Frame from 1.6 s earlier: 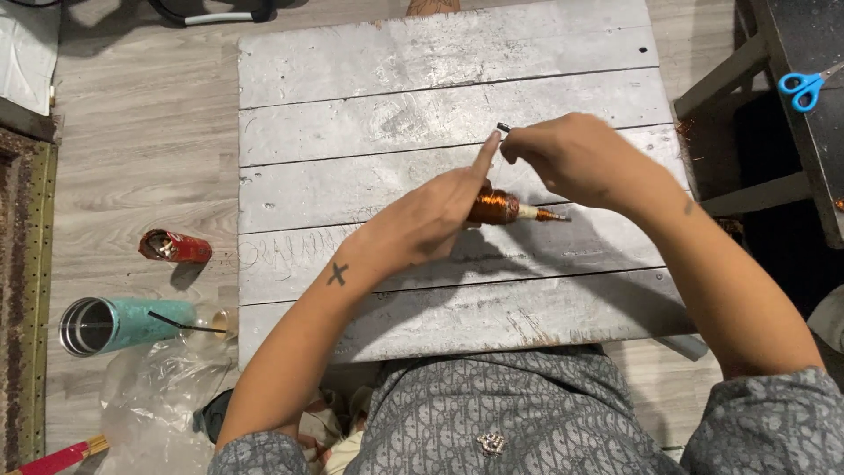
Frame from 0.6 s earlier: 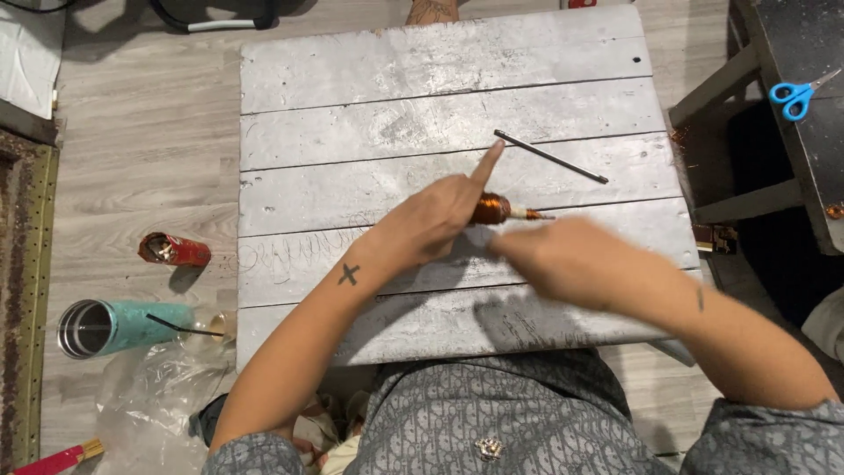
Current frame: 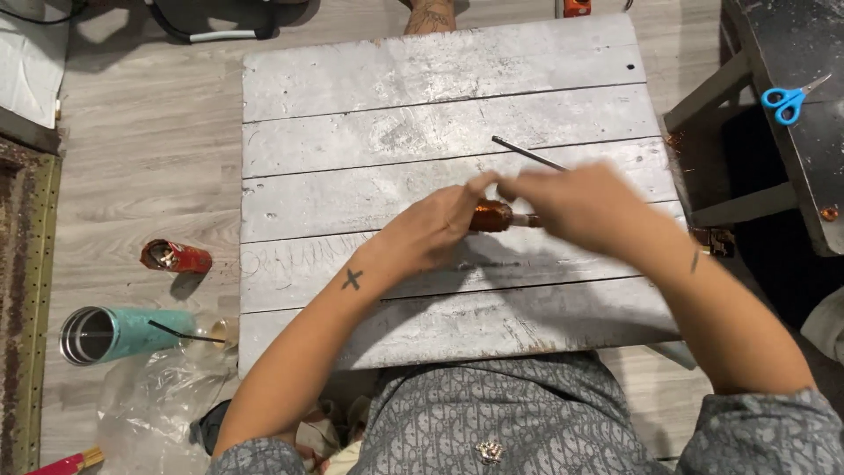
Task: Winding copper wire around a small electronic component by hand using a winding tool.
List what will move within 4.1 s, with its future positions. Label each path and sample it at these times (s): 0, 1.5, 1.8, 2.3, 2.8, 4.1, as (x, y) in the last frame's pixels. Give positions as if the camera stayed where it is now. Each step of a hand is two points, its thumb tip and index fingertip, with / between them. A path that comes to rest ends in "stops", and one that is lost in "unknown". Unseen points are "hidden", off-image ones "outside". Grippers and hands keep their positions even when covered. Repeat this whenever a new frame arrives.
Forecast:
copper-wire-wound component with pointed tip: (493, 216) (461, 182) (496, 216) (499, 225) (491, 213) (509, 223)
left hand: (455, 224)/(496, 172) (445, 189)/(445, 163) (454, 205)/(456, 181) (460, 217)/(479, 206) (447, 217)/(464, 195) (484, 208)/(487, 213)
right hand: (545, 201)/(507, 186) (497, 269)/(477, 259) (529, 198)/(508, 190) (536, 169)/(511, 171) (529, 240)/(495, 234) (556, 193)/(531, 185)

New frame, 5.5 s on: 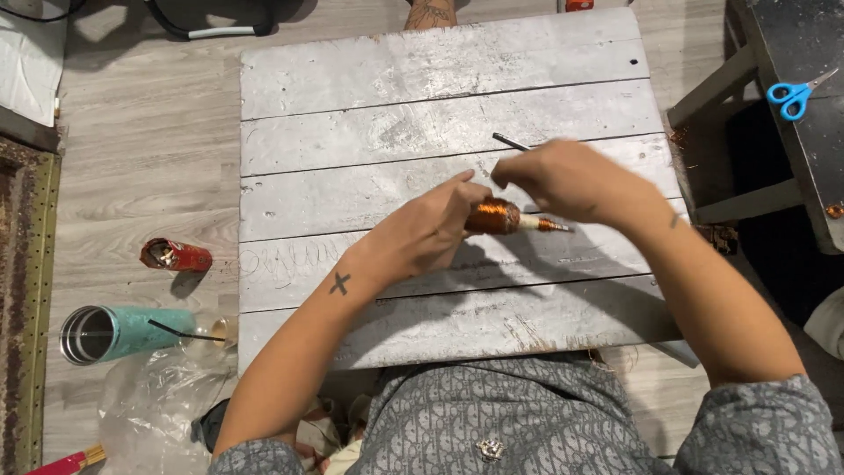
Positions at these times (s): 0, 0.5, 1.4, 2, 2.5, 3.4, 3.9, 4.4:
copper-wire-wound component with pointed tip: (497, 216) (497, 221) (479, 199) (480, 193) (504, 222) (470, 185) (478, 203) (460, 178)
left hand: (471, 213)/(477, 202) (460, 222)/(481, 201) (458, 203)/(456, 189) (463, 193)/(462, 180) (479, 218)/(485, 203) (453, 191)/(454, 173) (453, 192)/(470, 188) (445, 183)/(445, 172)
right hand: (516, 175)/(497, 184) (522, 176)/(508, 182) (497, 249)/(481, 247) (513, 226)/(494, 218) (525, 165)/(511, 169) (502, 208)/(490, 206) (508, 195)/(478, 192) (491, 222)/(473, 223)

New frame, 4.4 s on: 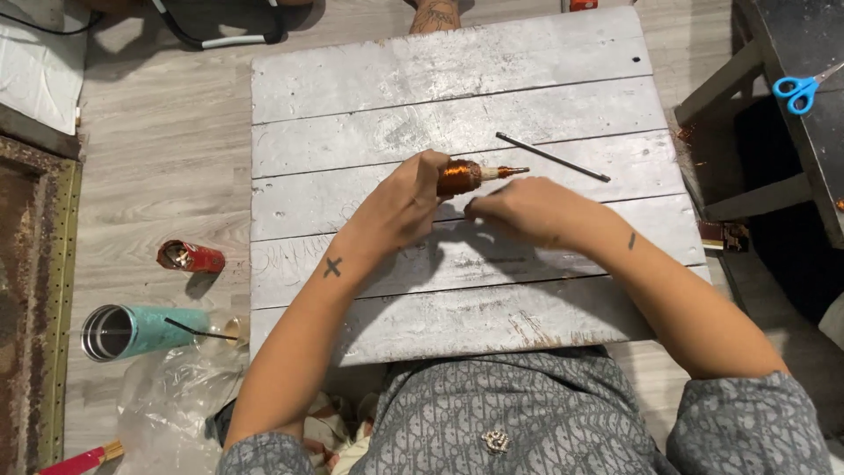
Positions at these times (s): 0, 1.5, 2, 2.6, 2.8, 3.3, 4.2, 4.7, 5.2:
copper-wire-wound component with pointed tip: (462, 177) (418, 140) (488, 198) (481, 184) (495, 212) (449, 161) (458, 170) (477, 195) (479, 197)
left hand: (447, 182)/(447, 171) (422, 159)/(397, 133) (483, 202)/(476, 185) (456, 181)/(465, 181) (478, 208)/(482, 202) (451, 179)/(427, 152) (436, 187)/(442, 159) (441, 170)/(486, 201) (459, 191)/(475, 187)
right hand: (494, 220)/(477, 222) (475, 209)/(463, 206) (507, 168)/(492, 170) (509, 194)/(492, 197) (527, 156)/(516, 162) (481, 223)/(465, 225) (500, 223)/(481, 227) (526, 197)/(496, 191) (509, 180)/(491, 189)

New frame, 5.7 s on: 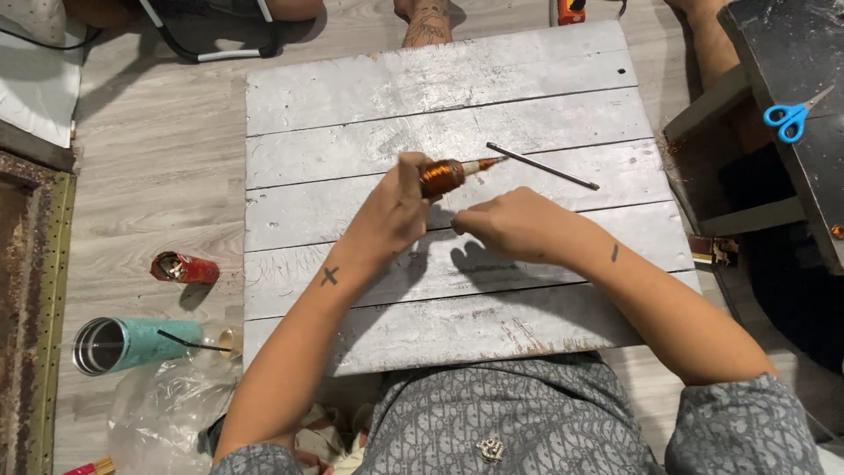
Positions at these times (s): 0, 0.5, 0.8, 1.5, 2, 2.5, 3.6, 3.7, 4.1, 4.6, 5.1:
copper-wire-wound component with pointed tip: (443, 175) (483, 215) (466, 194) (457, 187) (464, 196) (461, 204) stops
left hand: (426, 196)/(434, 170) (457, 214)/(471, 197) (448, 206)/(464, 164) (430, 205)/(446, 170) (436, 208)/(456, 181) (420, 221)/(461, 157) (450, 208)/(444, 197) (451, 209)/(447, 194) (449, 207)/(450, 182) (448, 205)/(451, 190) (436, 213)/(448, 183)
right hand: (476, 224)/(461, 227) (508, 169)/(502, 181) (505, 195)/(485, 202) (473, 206)/(467, 209) (463, 197)/(465, 200) (468, 188)/(466, 186) (469, 218)/(466, 190) (472, 218)/(466, 191) (480, 211)/(469, 170) (462, 214)/(466, 191) (460, 216)/(466, 190)

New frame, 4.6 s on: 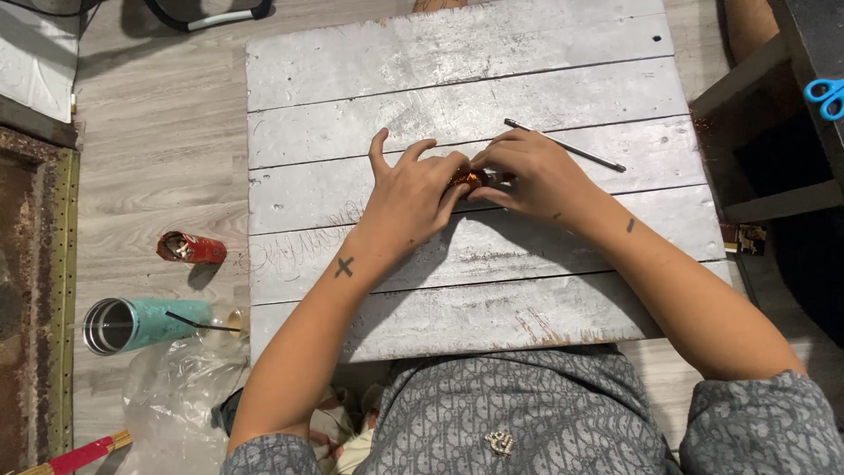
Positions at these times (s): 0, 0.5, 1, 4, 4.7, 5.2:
copper-wire-wound component with pointed tip: (471, 179) (473, 181) (473, 181) hidden hidden (317, 71)
right hand: (475, 194)/(480, 170) (473, 196)/(480, 169) (502, 193)/(504, 171) outside unknown

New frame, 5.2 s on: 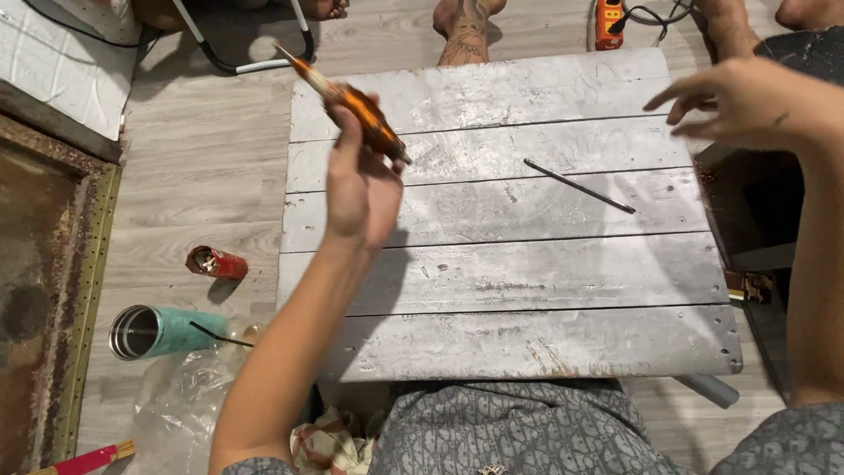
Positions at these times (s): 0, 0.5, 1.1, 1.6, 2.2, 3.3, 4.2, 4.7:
copper-wire-wound component with pointed tip: (356, 112) (449, 155) (471, 171) (476, 180) (476, 175) (473, 174) (460, 193) (442, 174)
left hand: (337, 110)/(381, 94) (448, 155)/(465, 141) (484, 188)/(495, 159) (489, 220)/(475, 136) (366, 158)/(332, 68) (128, 159)/(119, 160) (450, 214)/(459, 157) (439, 189)/(435, 152)
right hand: (687, 135)/(665, 108) (475, 220)/(485, 128) (476, 206)/(469, 168) (488, 210)/(476, 180) (485, 210)/(478, 177) (483, 209)/(476, 177) (472, 205)/(476, 202) (477, 192)/(467, 143)

